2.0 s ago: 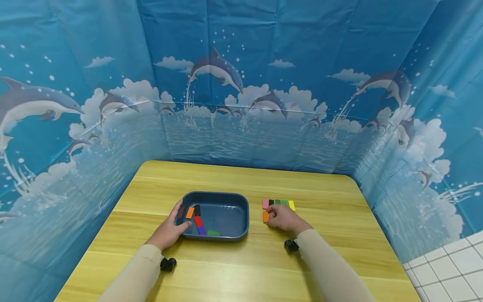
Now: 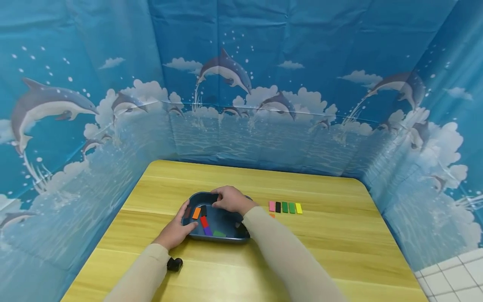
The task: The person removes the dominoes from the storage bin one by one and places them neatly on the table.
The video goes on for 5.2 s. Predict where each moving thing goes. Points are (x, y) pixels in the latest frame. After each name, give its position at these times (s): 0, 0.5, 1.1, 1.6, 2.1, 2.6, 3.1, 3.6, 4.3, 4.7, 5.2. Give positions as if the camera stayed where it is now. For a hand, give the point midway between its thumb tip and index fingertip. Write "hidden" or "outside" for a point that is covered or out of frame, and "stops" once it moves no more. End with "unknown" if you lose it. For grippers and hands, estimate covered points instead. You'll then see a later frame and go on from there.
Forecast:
black domino: (204, 211) (204, 211) (204, 211) (205, 211) (205, 211) (207, 210) (208, 209) (208, 208) (248, 184) (280, 205) (281, 219)
right hand: (219, 200) (213, 210) (212, 213) (210, 213) (211, 213) (211, 213) (212, 212) (212, 211) (254, 186) (286, 205) (287, 221)

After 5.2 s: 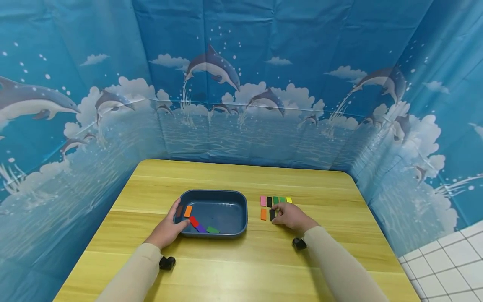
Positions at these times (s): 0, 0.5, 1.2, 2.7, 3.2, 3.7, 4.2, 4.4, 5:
orange domino: (188, 211) (188, 211) (188, 211) (188, 211) (188, 211) (188, 212) (190, 211) (191, 211) (203, 195)
right hand: (278, 216) (277, 216) (278, 216) (229, 191) (201, 204) (196, 214) (197, 212) (198, 212) (211, 197)

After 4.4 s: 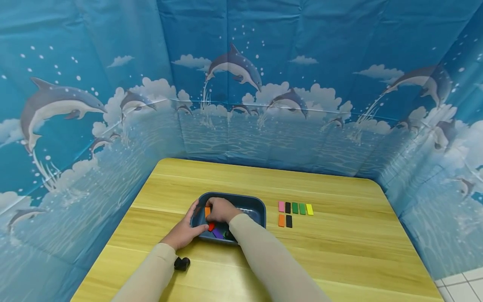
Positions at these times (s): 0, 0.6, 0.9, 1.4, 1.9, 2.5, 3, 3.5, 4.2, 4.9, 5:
orange domino: (208, 213) (220, 198) (270, 197) (306, 219) (300, 224) stops
right hand: (214, 214) (228, 200) (275, 198) (313, 220) (306, 225) (306, 224) (306, 222) (269, 205) (237, 226) (234, 231) (234, 229)

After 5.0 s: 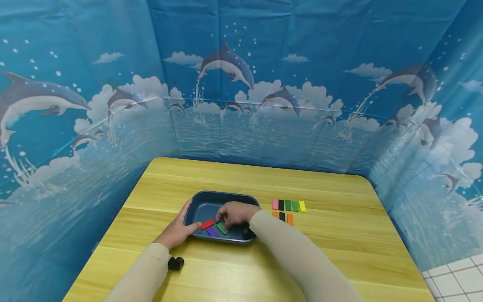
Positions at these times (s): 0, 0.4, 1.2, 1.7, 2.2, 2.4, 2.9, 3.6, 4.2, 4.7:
green domino: (222, 228) (222, 227) (228, 206) (283, 200) (303, 222) (301, 221) stops
right hand: (228, 228) (228, 229) (235, 207) (288, 201) (309, 223) (308, 223) stops

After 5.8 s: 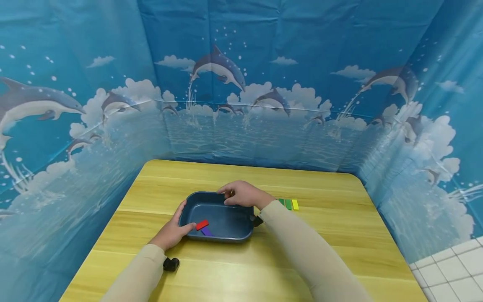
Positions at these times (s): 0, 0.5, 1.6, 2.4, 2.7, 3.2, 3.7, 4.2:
red domino: (202, 225) (202, 225) (204, 224) (206, 220) (213, 205) (277, 195) (306, 218) (300, 219)
right hand: (229, 198) (208, 218) (210, 223) (213, 221) (222, 208) (283, 197) (313, 219) (307, 221)

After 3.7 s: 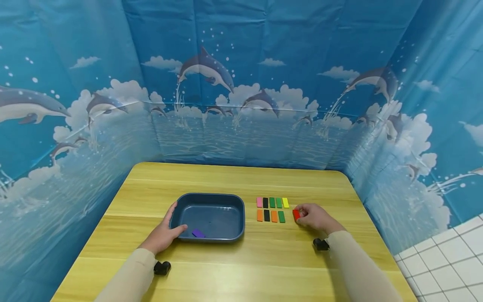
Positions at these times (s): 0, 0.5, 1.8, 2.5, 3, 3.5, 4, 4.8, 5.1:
purple domino: (198, 233) (198, 233) (198, 233) (198, 233) (198, 233) (195, 232) (195, 230) (198, 222) (202, 207)
right hand: (303, 216) (298, 219) (297, 214) (217, 202) (204, 225) (201, 231) (201, 230) (206, 221) (211, 207)

